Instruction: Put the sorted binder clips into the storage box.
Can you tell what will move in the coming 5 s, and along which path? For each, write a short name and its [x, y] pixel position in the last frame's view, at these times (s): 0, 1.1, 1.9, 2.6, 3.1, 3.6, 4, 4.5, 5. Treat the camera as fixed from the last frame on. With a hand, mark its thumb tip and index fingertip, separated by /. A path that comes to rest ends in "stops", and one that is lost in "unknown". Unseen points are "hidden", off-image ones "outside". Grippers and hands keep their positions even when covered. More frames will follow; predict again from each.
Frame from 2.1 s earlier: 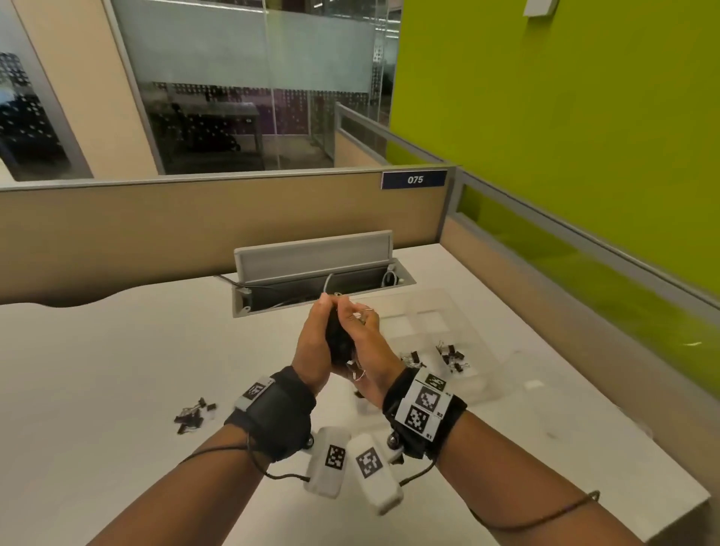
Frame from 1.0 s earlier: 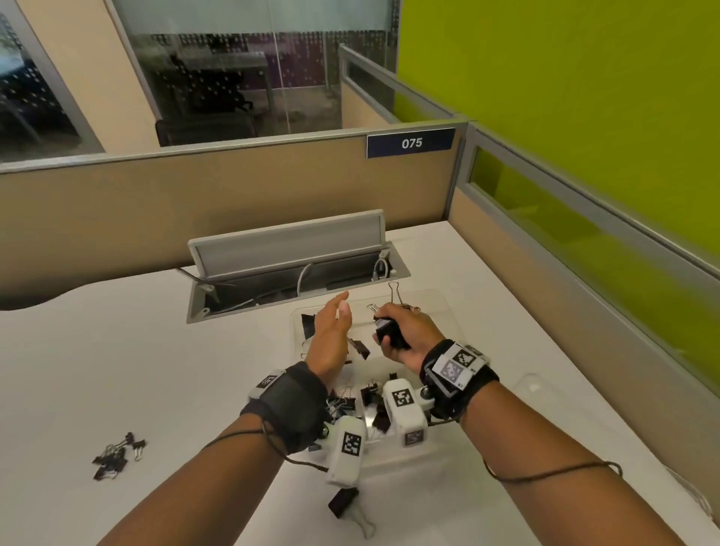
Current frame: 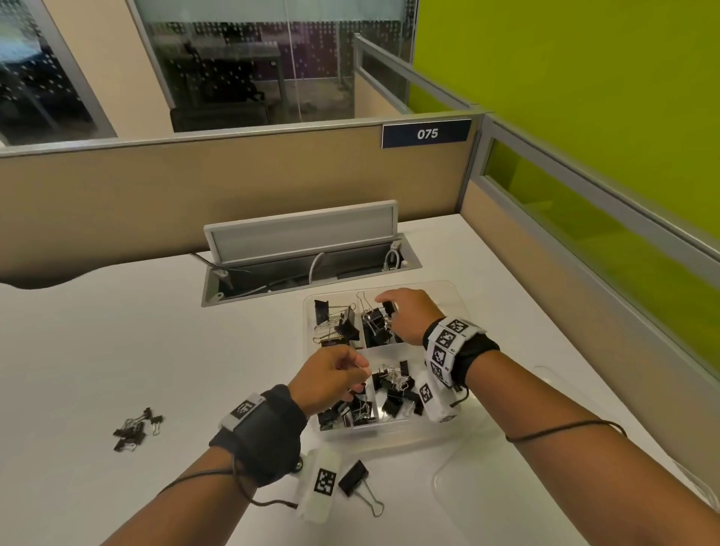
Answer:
single large black binder clip: [357, 481] [348, 476] [383, 298] hidden hidden hidden hidden hidden hidden
bunch of small black binder clips: [136, 430] [136, 430] [136, 430] [136, 430] [121, 427] [128, 427] [77, 445] [20, 483] outside
left hand: [367, 368]/[367, 367] [314, 385]/[316, 377] [235, 402]/[234, 398] [48, 474]/[39, 451] [29, 455]/[43, 441] [43, 457]/[63, 440] [43, 448]/[78, 439] [22, 461]/[21, 467] [1, 486]/[11, 491]
right hand: [397, 315]/[379, 297] [335, 481]/[337, 459] [372, 304]/[374, 294] [152, 398]/[160, 371] [97, 445]/[111, 424] [101, 441]/[112, 429] [24, 465]/[37, 459] [102, 446]/[115, 423] [76, 474]/[84, 467]

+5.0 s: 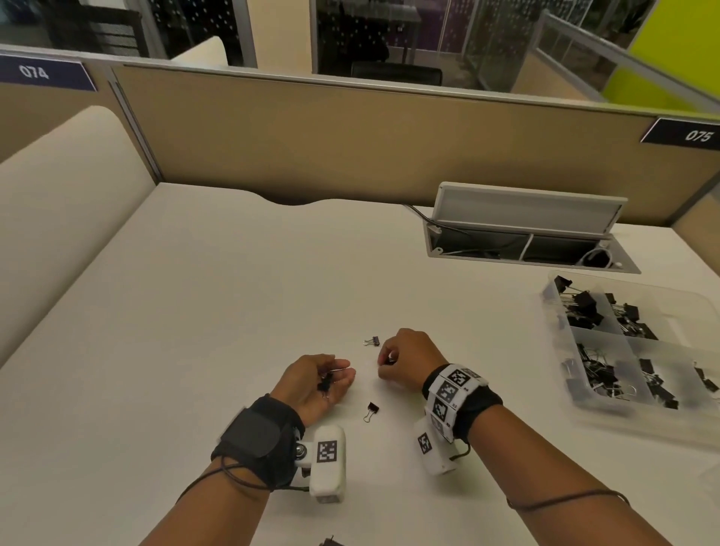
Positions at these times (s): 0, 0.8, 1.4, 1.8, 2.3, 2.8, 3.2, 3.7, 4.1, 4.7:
bunch of small black binder clips: [326, 381] [334, 390] stops
left hand: [335, 359]/[347, 365] [341, 369]/[360, 376] [343, 371]/[361, 380] [345, 370]/[362, 378] [346, 369]/[363, 377] [345, 370]/[363, 379] [338, 369]/[357, 378] stops
right hand: [380, 368]/[380, 364] [371, 398]/[372, 383] [376, 387]/[381, 383] [399, 356]/[399, 337] [383, 369]/[370, 358] [379, 363]/[374, 360] [360, 363]/[354, 357] [368, 362]/[358, 356] [372, 369]/[372, 365] [360, 358]/[356, 351]

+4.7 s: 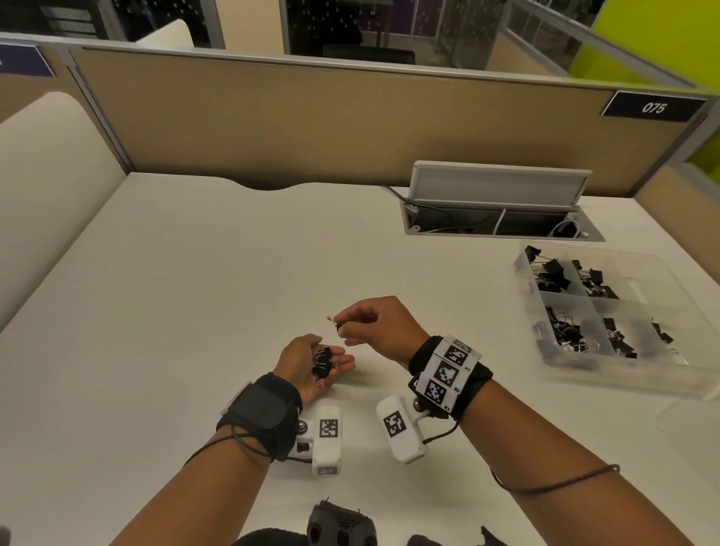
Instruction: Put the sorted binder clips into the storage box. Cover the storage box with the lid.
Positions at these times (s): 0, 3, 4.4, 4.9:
clear compartment storage box: [604, 315] [604, 315] [604, 315] [429, 345]
bunch of small black binder clips: [322, 361] hidden [440, 319] [440, 319]

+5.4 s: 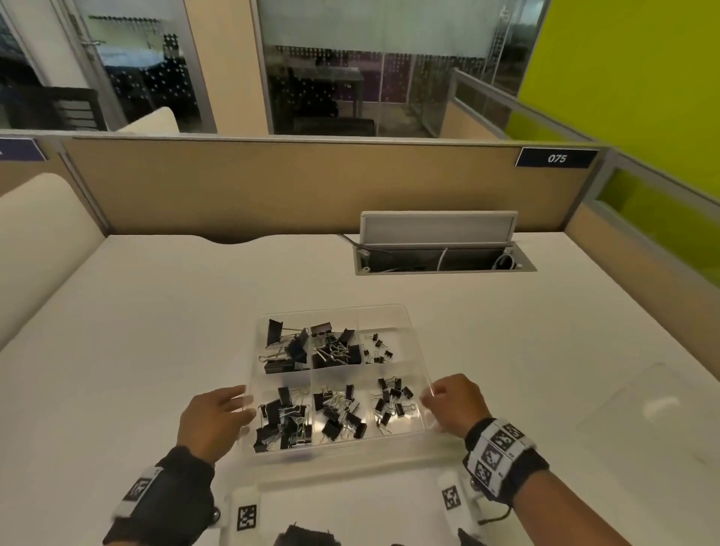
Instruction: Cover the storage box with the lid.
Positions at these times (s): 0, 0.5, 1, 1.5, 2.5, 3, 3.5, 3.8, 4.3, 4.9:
clear plastic lid: [658, 445] [658, 445] [705, 462] [710, 407] [308, 323] [339, 368] [335, 373] [335, 372] [335, 371] [337, 382]
left hand: [251, 416]/[244, 393] [381, 342]/[368, 329] [641, 454]/[590, 414] [616, 380]/[599, 366] [238, 355]/[247, 351] [221, 411]/[218, 352] [249, 401]/[248, 400] [249, 404]/[245, 401] [245, 385]/[244, 369] [270, 306]/[269, 309]
right hand: [423, 393]/[431, 410] [603, 434]/[607, 441] outside outside [368, 318]/[390, 304] [408, 369]/[423, 345] [401, 384]/[412, 380] [398, 382]/[419, 380] [399, 388]/[414, 380] [400, 307]/[398, 310]

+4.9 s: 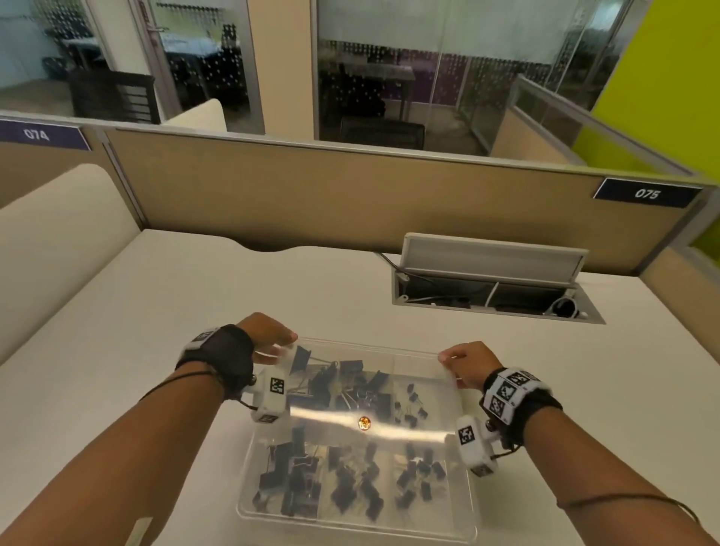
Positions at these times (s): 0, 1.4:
left hand: [295, 339]/[293, 340] [237, 498]/[239, 491]
right hand: [441, 357]/[439, 358] [453, 521]/[465, 454]

